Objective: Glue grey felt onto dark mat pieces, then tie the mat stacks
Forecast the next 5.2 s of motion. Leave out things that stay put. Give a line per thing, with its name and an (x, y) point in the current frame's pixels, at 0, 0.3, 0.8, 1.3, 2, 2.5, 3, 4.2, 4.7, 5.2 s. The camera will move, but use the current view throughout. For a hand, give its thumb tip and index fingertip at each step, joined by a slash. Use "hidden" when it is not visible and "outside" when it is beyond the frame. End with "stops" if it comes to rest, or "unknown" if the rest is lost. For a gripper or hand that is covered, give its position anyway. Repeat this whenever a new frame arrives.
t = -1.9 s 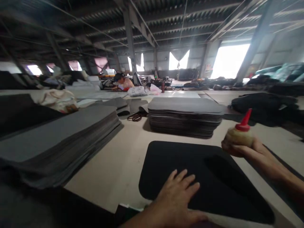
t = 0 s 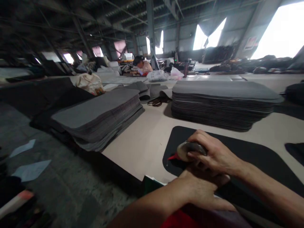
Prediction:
glue bottle with red nozzle: (188, 152) (188, 147) (189, 127) (192, 124) (190, 125) (189, 121) (213, 123) outside outside outside
right hand: (190, 151)/(190, 145) (190, 147)/(189, 141) (192, 126)/(190, 121) (193, 125)/(193, 120) (190, 125)/(191, 120) (190, 121)/(191, 116) (214, 121)/(215, 116) outside outside outside

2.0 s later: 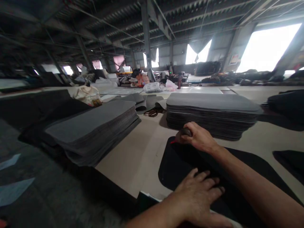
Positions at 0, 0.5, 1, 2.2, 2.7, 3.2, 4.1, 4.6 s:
glue bottle with red nozzle: (184, 136) (183, 132) (206, 134) outside outside outside (202, 181) (189, 173)
left hand: outside/(227, 189) outside/(228, 189) outside/(228, 190) (205, 185)/(192, 155) (203, 181)/(192, 156) (203, 179)/(192, 155) (182, 151)/(190, 152) (183, 152)/(190, 151)
right hand: (184, 136)/(184, 131) (184, 131)/(185, 127) (206, 131)/(207, 127) outside outside outside (207, 182)/(207, 174) (196, 175)/(192, 164)

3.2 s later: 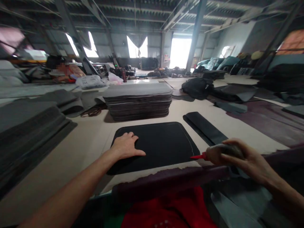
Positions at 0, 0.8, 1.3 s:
glue bottle with red nozzle: (221, 154) (139, 155) (130, 154)
left hand: (146, 153)/(138, 139) (128, 139)/(136, 137) (129, 140)/(136, 137)
right hand: (221, 155)/(223, 146) (143, 154)/(142, 147) (135, 153)/(131, 146)

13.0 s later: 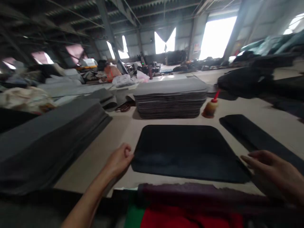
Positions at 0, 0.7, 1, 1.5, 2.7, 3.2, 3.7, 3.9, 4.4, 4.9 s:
left hand: (130, 156)/(130, 152) (184, 192)/(184, 161) (159, 181)/(159, 155) (139, 179)/(138, 156) (174, 179)/(179, 174) (172, 180)/(172, 184) (166, 188)/(169, 183) (157, 183)/(159, 178) (162, 183)/(163, 181) (185, 189)/(188, 185)
right hand: (245, 157)/(253, 161) (191, 180)/(194, 156) (215, 184)/(223, 159) (246, 191)/(244, 166) (202, 186)/(198, 182) (208, 187)/(212, 200) unknown

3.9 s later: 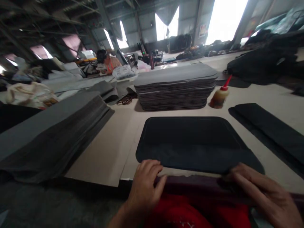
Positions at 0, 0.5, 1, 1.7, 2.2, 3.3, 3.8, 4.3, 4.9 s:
left hand: (163, 175)/(164, 170) (167, 174)/(169, 173) (191, 181)/(194, 177) stops
right hand: (237, 181)/(234, 186) (283, 173)/(278, 174) (260, 165)/(263, 169) (252, 162)/(260, 162) (254, 160)/(257, 164) (249, 156)/(255, 159) (252, 154)/(255, 157) (249, 151)/(250, 152) (249, 149)/(258, 157)

